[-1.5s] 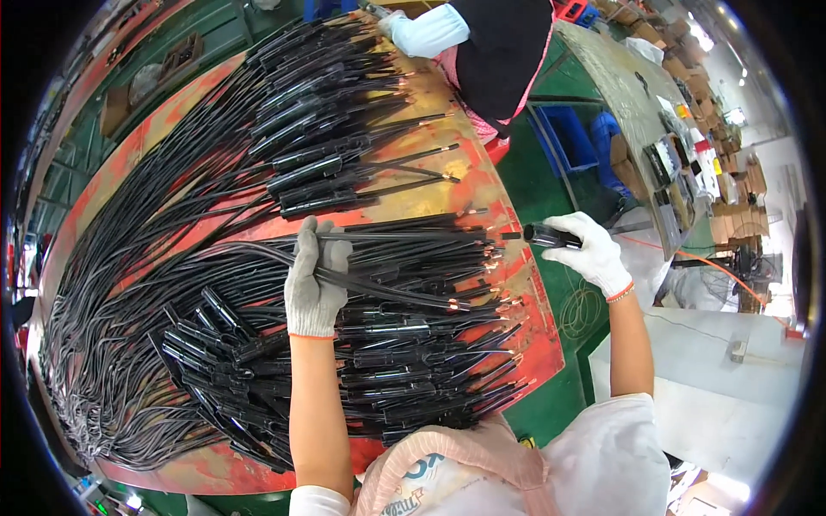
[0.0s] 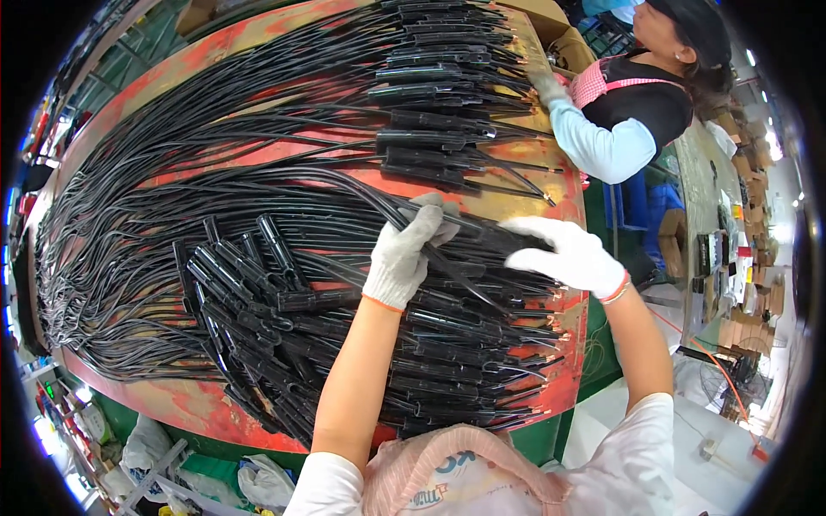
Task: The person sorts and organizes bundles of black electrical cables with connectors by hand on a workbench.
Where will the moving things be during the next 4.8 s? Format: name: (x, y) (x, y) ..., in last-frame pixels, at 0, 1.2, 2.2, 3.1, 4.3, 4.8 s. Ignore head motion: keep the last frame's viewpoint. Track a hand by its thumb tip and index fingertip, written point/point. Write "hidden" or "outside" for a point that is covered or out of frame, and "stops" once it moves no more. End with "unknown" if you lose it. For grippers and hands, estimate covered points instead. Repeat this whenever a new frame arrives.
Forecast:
few black cables: (419, 239) (450, 231) (434, 251) (451, 229) (429, 235) (453, 228)
handful of black connector sleeves: hidden hidden (482, 194) (598, 271) (466, 148) (625, 288)
left hand: (425, 206)/(435, 199) (450, 277)/(466, 266) (434, 244)/(444, 227) (414, 194)/(419, 180) (425, 223)/(428, 205) (401, 206)/(416, 185)
right hand: (514, 262)/(503, 238) (284, 258)/(277, 232) (441, 237)/(441, 176) (605, 285)/(607, 253) (464, 182)/(471, 134) (614, 301)/(625, 272)

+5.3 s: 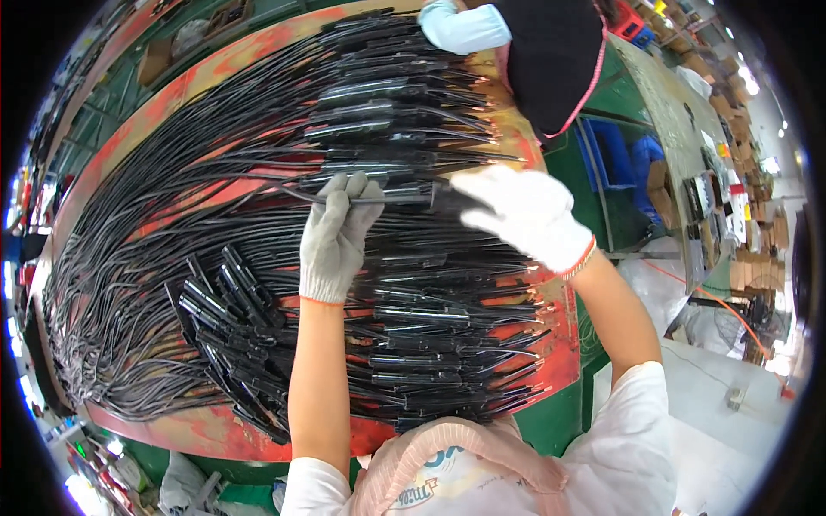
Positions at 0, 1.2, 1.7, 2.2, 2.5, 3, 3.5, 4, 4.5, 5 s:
thick bundle of black cables: (407, 232) (414, 237) (410, 237) (387, 232) (391, 233) (399, 233) (405, 245) (405, 259) (398, 251) (401, 294)
left hand: (336, 195)/(347, 177) (380, 224)/(379, 213) (391, 235)/(382, 216) (441, 316)/(439, 294) (440, 316)/(436, 291) (430, 267)/(404, 251) (442, 308)/(415, 276) (450, 318)/(424, 283) (446, 316)/(423, 282) (434, 350)/(422, 313)
right hand: (474, 224)/(463, 184) (451, 233)/(454, 210) (427, 231)/(442, 221) (431, 249)/(439, 217) (430, 250)/(444, 222) (435, 255)/(442, 238) (445, 263)/(436, 262) (457, 282)/(455, 261) (438, 270)/(442, 253) (435, 332)/(429, 314)

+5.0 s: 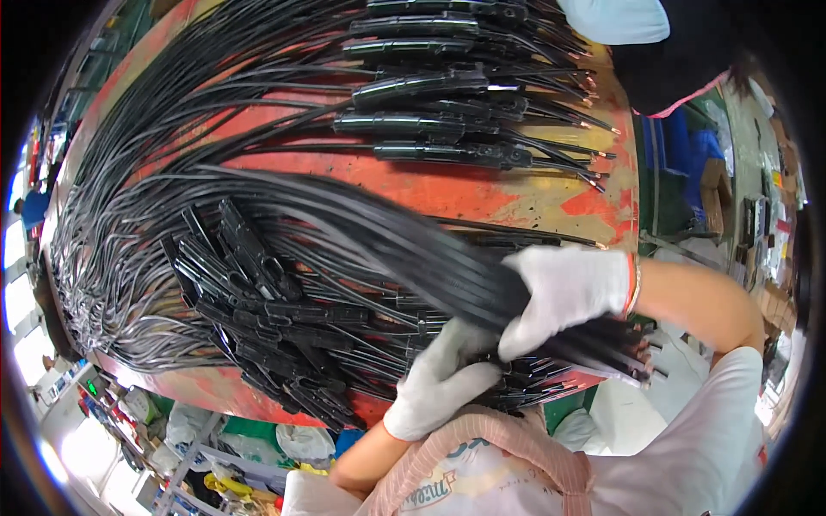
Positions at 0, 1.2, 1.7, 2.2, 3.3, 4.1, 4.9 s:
thick bundle of black cables: (458, 277) (470, 342) (438, 316) (437, 306) (473, 379) stops
small bundle of black cables: hidden hidden hidden hidden (473, 283) (518, 224) (497, 272)
handful of black connector sleeves: hidden (251, 241) (251, 241) (251, 241) (251, 241) (244, 232) (681, 261)
left hand: (495, 369)/(481, 305) (440, 324)/(480, 287) (464, 340)/(455, 347) (478, 373)/(435, 377) (475, 293)/(466, 255) (530, 250)/(534, 225) (479, 236)/(487, 218)
right hand: (505, 353)/(493, 314) (473, 292)/(457, 283) (479, 387)/(489, 323) (392, 280)/(426, 234) (510, 354)/(511, 318) (256, 261)/(262, 209) (736, 249)/(703, 157)

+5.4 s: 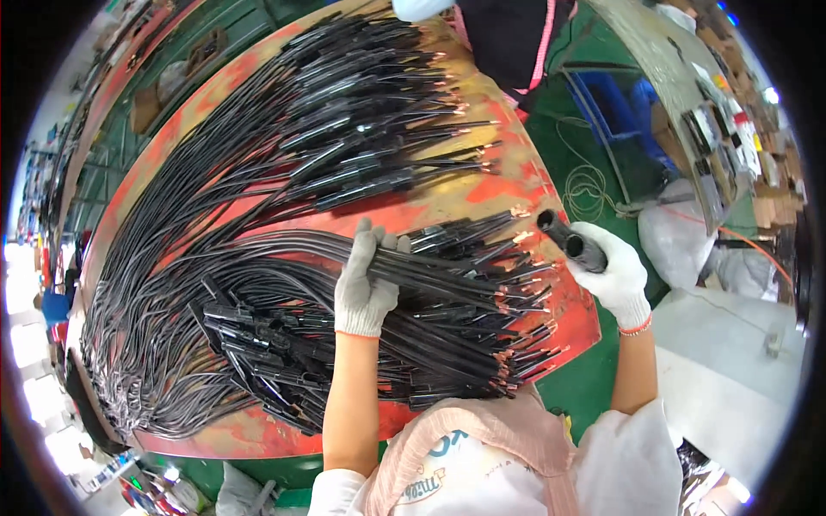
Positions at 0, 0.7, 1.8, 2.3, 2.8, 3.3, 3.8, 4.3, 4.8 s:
small bundle of black cables: (400, 268) (397, 261) (391, 258) (384, 267) (391, 254) (396, 264) (396, 278) stops
handful of black connector sleeves: (572, 241) (556, 255) (573, 248) (502, 237) (458, 228) (358, 175) (350, 171) (553, 229) (573, 255)
left hand: (367, 236)/(365, 223) (361, 234)/(357, 220) (355, 230)/(357, 217) (361, 248)/(357, 230) (380, 227)/(384, 220) (367, 242)/(374, 226) (372, 252)/(374, 233) (371, 250)/(372, 239) (359, 257)/(356, 239)
right hand: (573, 265)/(575, 230) (581, 264)/(559, 228) (591, 282)/(569, 233) (521, 271)/(502, 245) (499, 238)/(461, 208) (379, 178)/(355, 160) (374, 170)/(349, 150) (544, 252)/(545, 209) (576, 274)/(576, 239)

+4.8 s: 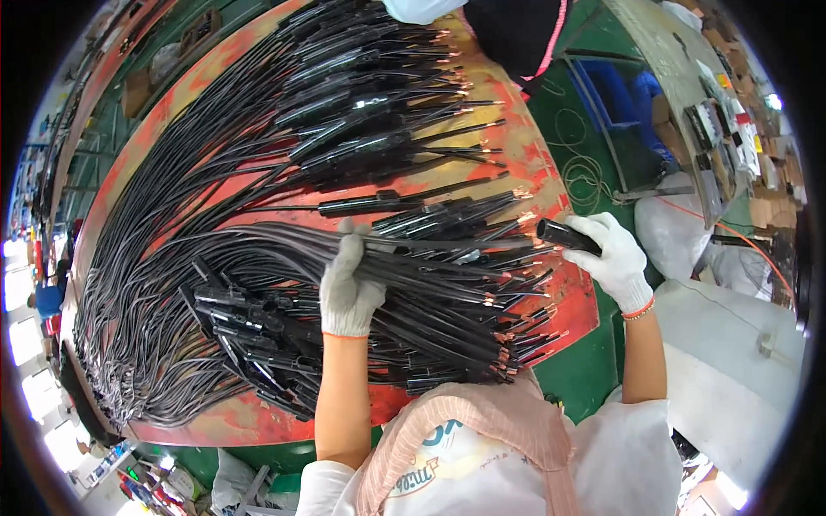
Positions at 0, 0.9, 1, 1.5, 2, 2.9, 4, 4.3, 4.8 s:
small bundle of black cables: (381, 261) (373, 254) (373, 254) (377, 255) (374, 257) (382, 264) (401, 231) (403, 255) (372, 241)
handful of black connector sleeves: (568, 237) (591, 239) (589, 245) (535, 239) (455, 250) (345, 188) hidden hidden hidden
handful of black connector sleeves: hidden hidden hidden hidden hidden hidden (284, 369) (263, 372) (630, 216)
left hand: (348, 240)/(345, 222) (326, 234)/(326, 214) (325, 233)/(325, 214) (351, 235)/(345, 220) (360, 237)/(355, 225) (365, 238)/(370, 223) (393, 222)/(394, 207) (392, 236)/(384, 217) (330, 211)/(331, 198)
right hand: (571, 256)/(572, 221) (587, 261)/(589, 225) (586, 265)/(587, 228) (555, 255)/(548, 219) (463, 257)/(455, 247) (356, 199)/(350, 175) (302, 372)/(278, 349) (291, 378)/(271, 354) (609, 243)/(617, 192)

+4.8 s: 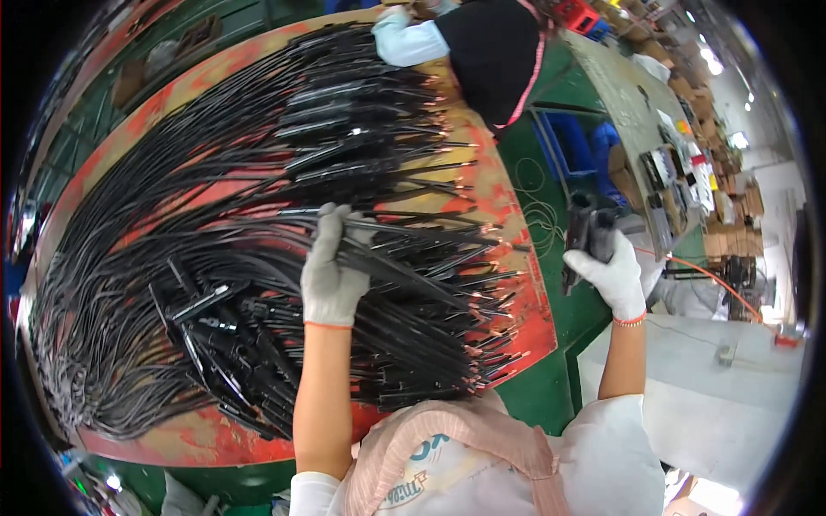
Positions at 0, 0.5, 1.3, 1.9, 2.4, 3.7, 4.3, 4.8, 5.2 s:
small bundle of black cables: (361, 252) (360, 249) (360, 262) (351, 266) (360, 275) (358, 266) (353, 275) (366, 275) (362, 266)
handful of black connector sleeves: (589, 236) (535, 256) (444, 264) (377, 231) (310, 188) (424, 239) (317, 197) hidden hidden
left hand: (327, 218)/(328, 208) (318, 221)/(322, 210) (345, 234)/(344, 227) (340, 235)/(346, 233) (343, 251)/(347, 239) (337, 238)/(335, 226) (327, 262)/(339, 244) (365, 262)/(366, 244) (358, 262)/(358, 247)
right hand: (571, 258)/(578, 217) (543, 271)/(544, 243) (460, 296)/(449, 258) (405, 243)/(377, 212) (326, 205)/(318, 175) (458, 262)/(444, 228) (342, 204)/(327, 184) (275, 254)/(256, 248) (304, 366)/(304, 366)

